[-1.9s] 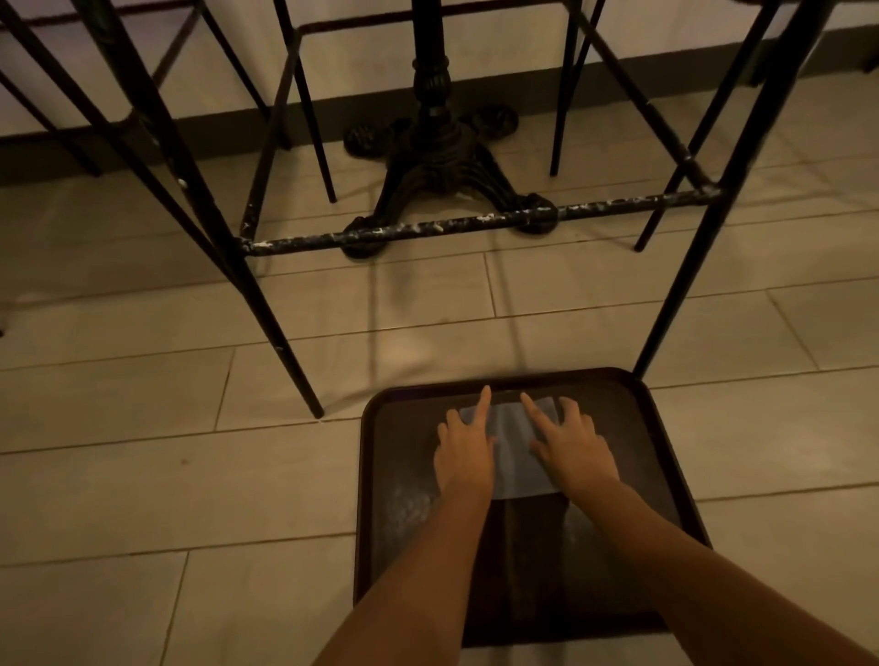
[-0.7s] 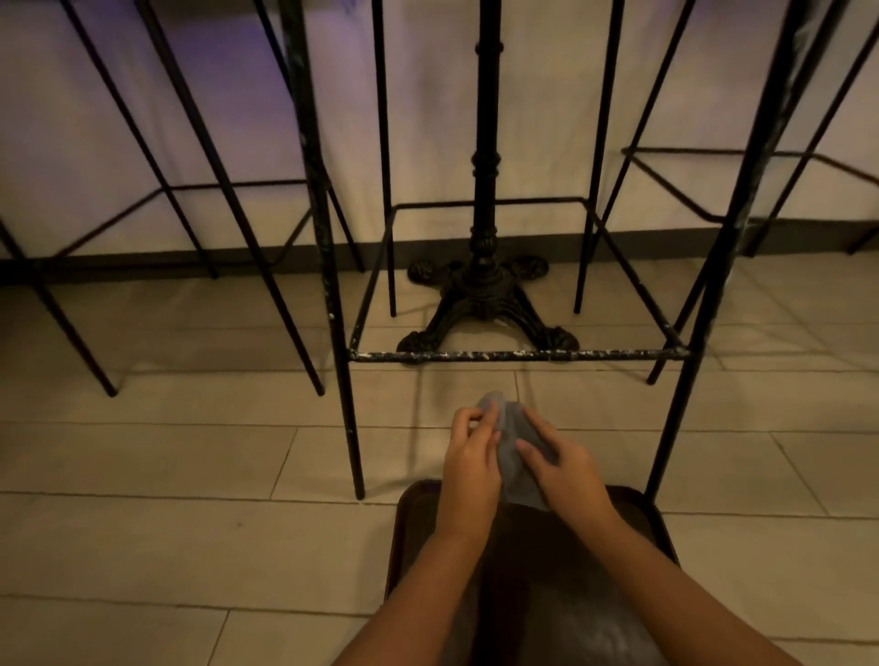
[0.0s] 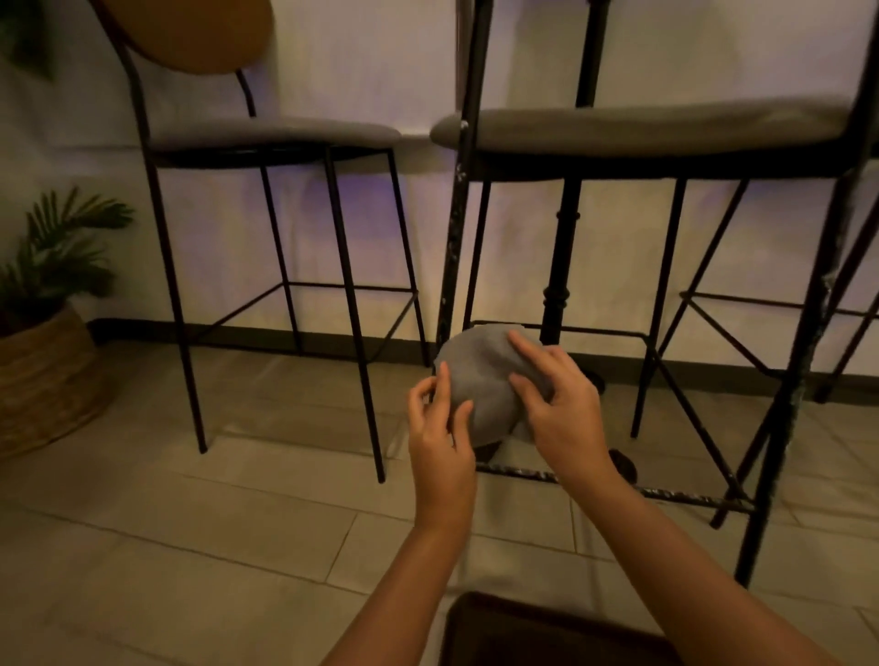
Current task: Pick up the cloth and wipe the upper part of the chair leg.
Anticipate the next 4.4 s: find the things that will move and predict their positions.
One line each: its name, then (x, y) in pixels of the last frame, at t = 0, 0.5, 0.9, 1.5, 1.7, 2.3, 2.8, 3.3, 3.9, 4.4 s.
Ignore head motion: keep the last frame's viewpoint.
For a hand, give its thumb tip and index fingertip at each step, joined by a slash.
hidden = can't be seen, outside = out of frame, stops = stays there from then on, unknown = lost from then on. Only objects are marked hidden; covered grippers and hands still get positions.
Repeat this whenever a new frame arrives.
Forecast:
gray cloth: (488, 383) (442, 264) (448, 181) (484, 159) (489, 146) (492, 114) (495, 107) (492, 115) (494, 104) (489, 114)
left hand: (464, 400)/(438, 357) (451, 300)/(428, 259) (476, 220)/(450, 187) (475, 169)/(461, 150) (481, 160)/(461, 130) (489, 101)/(469, 80) (497, 103)/(459, 82) (489, 113)/(461, 87) (487, 100)/(463, 78) (486, 106)/(460, 86)
right hand: (513, 373)/(509, 327) (477, 250)/(481, 198) (467, 172)/(472, 121) (486, 86)/(479, 28) (483, 84)/(478, 25) (491, 59)/(481, 16) (484, 54)/outside (479, 29)/outside (481, 46)/outside (479, 47)/outside

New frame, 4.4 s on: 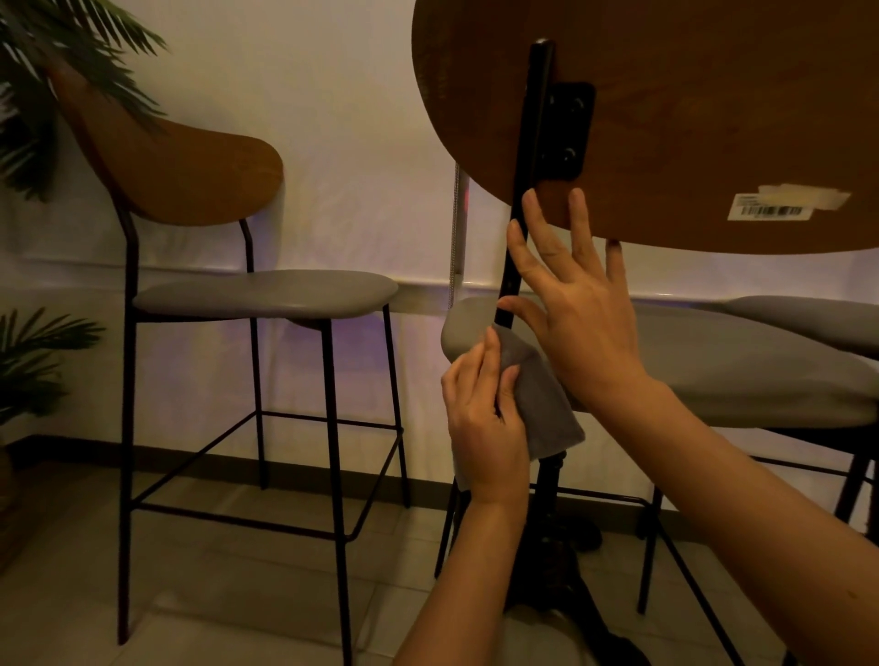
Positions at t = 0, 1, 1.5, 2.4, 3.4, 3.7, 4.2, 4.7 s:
gray cloth: (525, 398) (510, 448) (513, 418) (514, 391) (520, 388) (519, 409) (520, 402) (507, 474)
left hand: (513, 365)/(482, 330) (511, 415)/(473, 376) (510, 383)/(480, 345) (516, 334)/(502, 330) (504, 323)/(501, 335) (495, 349)/(503, 355) (508, 345)/(500, 344) (496, 424)/(489, 408)
right hand: (503, 299)/(514, 218) (502, 295)/(512, 220) (504, 296)/(514, 219) (503, 295)/(515, 218) (505, 293)/(517, 224) (501, 294)/(516, 224) (502, 294)/(516, 224) (495, 312)/(516, 245)

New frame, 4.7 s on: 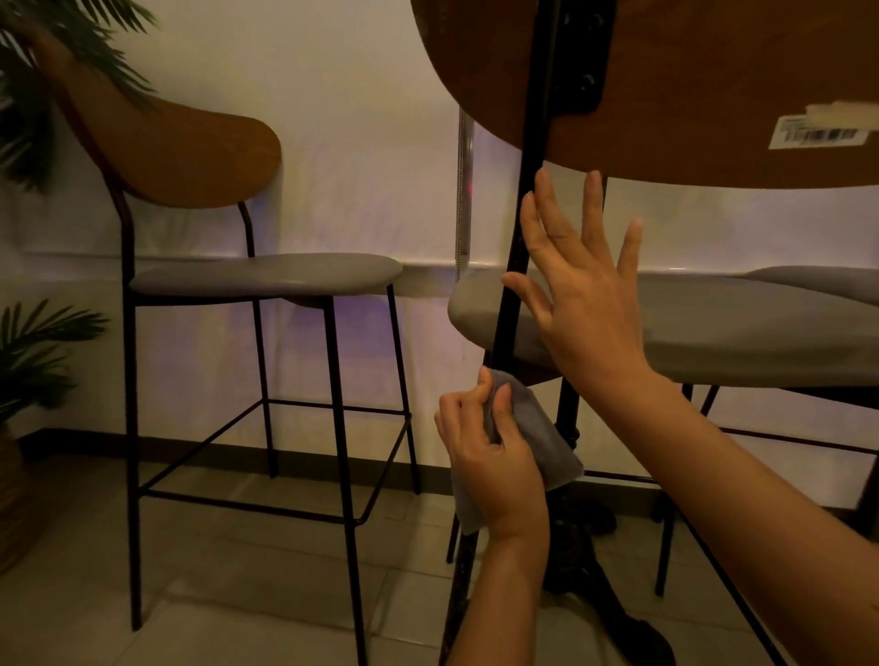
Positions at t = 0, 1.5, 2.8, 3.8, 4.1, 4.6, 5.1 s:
gray cloth: (523, 442) (516, 481) (507, 517) (474, 522) (454, 515) (476, 535) (493, 538)
left hand: (511, 388)/(502, 373) (492, 430)/(488, 412) (491, 464)/(487, 446) (482, 508)/(477, 456) (449, 480)/(466, 452) (481, 518)/(472, 465) (477, 511)/(467, 471)
right hand: (507, 268)/(529, 193) (496, 364)/(509, 291) (493, 367)/(509, 294) (493, 363)/(509, 291) (493, 364)/(509, 292) (493, 365)/(509, 295) (483, 438)/(498, 374)

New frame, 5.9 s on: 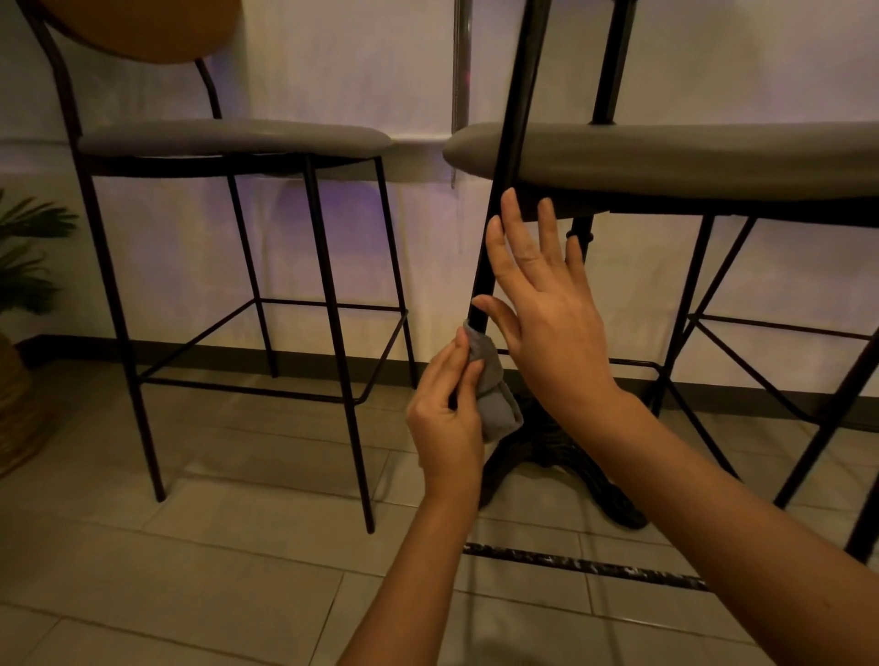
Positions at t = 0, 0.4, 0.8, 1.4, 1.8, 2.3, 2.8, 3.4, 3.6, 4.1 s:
gray cloth: (486, 389) (469, 435) (479, 413) (477, 423) (465, 451) (466, 453) (473, 444) (468, 474) (471, 477) (461, 497)
left hand: (477, 366)/(459, 330) (466, 411)/(461, 375) (470, 392)/(457, 356) (468, 401)/(457, 366) (463, 433)/(456, 390) (463, 433)/(456, 393) (466, 421)/(455, 386) (461, 452)/(448, 417) (462, 458)/(448, 423) (454, 473)/(445, 438)
right hand: (480, 291)/(498, 215) (477, 292)/(496, 213) (478, 290)/(498, 215) (476, 293)/(496, 216) (474, 356)/(488, 280) (472, 357)/(488, 281) (473, 358)/(489, 282) (466, 393)/(479, 319) (460, 401)/(472, 328) (461, 400)/(473, 328)

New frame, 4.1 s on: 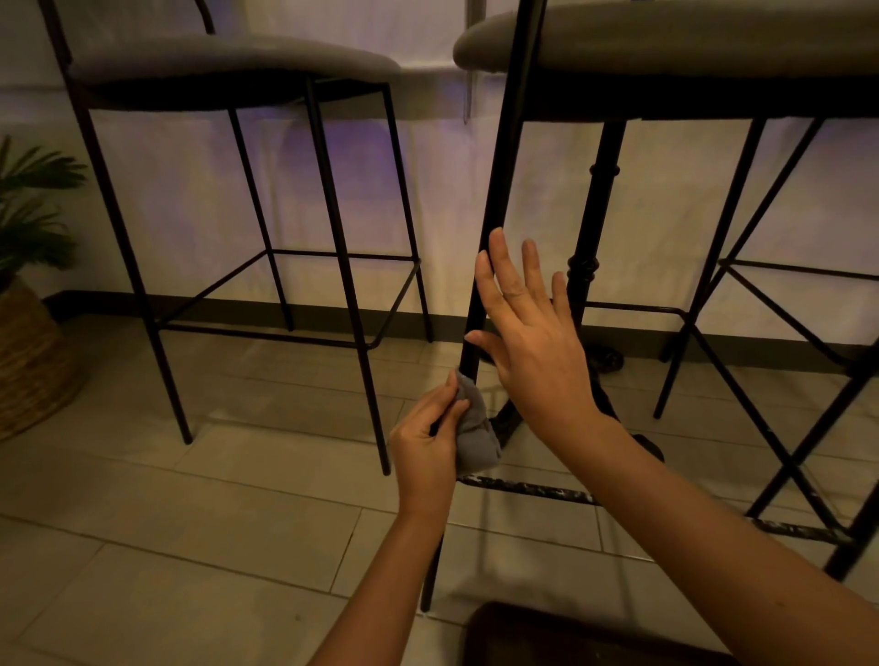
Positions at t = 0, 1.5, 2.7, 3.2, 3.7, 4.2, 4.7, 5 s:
gray cloth: (472, 428) (469, 451) (471, 477) (471, 480) (468, 488) (470, 497) (469, 496) (465, 511)
left hand: (465, 406)/(456, 370) (461, 431)/(456, 403) (452, 454)/(449, 435) (452, 456)/(445, 436) (449, 463)/(444, 444) (448, 473)/(443, 453) (448, 475)/(442, 458) (444, 495)/(438, 477)
right hand: (472, 330)/(486, 248) (471, 331)/(484, 250) (461, 391)/(468, 306) (459, 394)/(466, 311) (460, 393)/(467, 307) (461, 391)/(468, 306) (461, 391)/(468, 309) (458, 425)/(460, 347)

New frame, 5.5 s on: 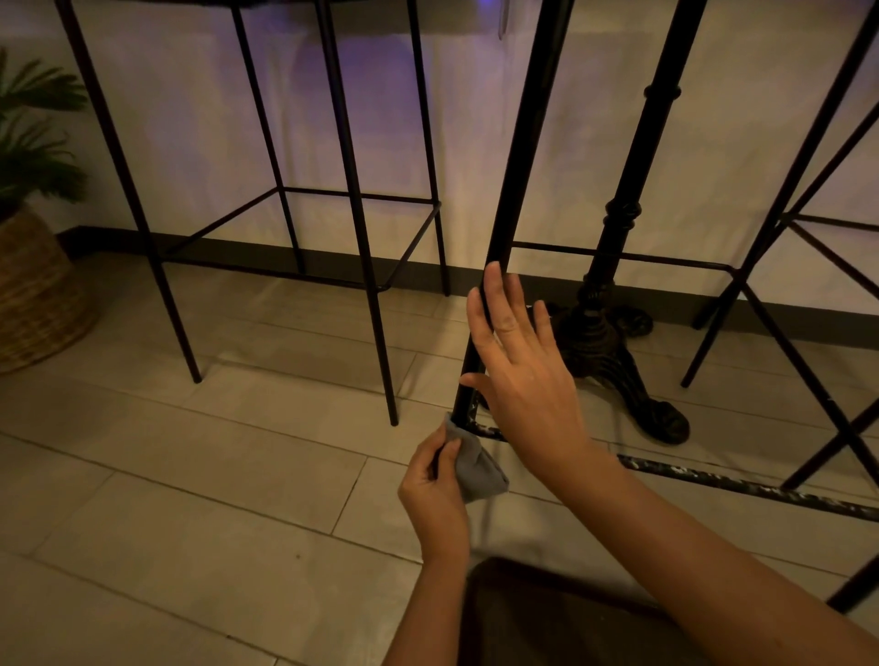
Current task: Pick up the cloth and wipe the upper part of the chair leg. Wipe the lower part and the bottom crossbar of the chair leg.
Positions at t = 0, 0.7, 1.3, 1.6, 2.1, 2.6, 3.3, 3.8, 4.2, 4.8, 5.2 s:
gray cloth: (474, 466) (473, 472) (474, 463) (467, 489) (458, 509) (459, 513) (460, 512) (452, 527) (466, 523) (516, 479) (519, 443)
left hand: (451, 443)/(446, 427) (450, 453)/(446, 436) (451, 444)/(447, 428) (449, 465)/(443, 446) (441, 484)/(440, 470) (441, 492)/(436, 477) (443, 498)/(437, 481) (434, 504)/(436, 493) (440, 492)/(438, 483) (453, 425)/(432, 392) (465, 381)/(461, 334)
right hand: (471, 374)/(479, 283) (471, 375)/(479, 284) (468, 373)/(477, 284) (468, 373)/(480, 284) (469, 374)/(479, 282) (466, 388)/(475, 304) (469, 417)/(467, 343) (471, 495)/(474, 430) (473, 533)/(484, 491) (540, 435)/(522, 419) (511, 375)/(497, 367)

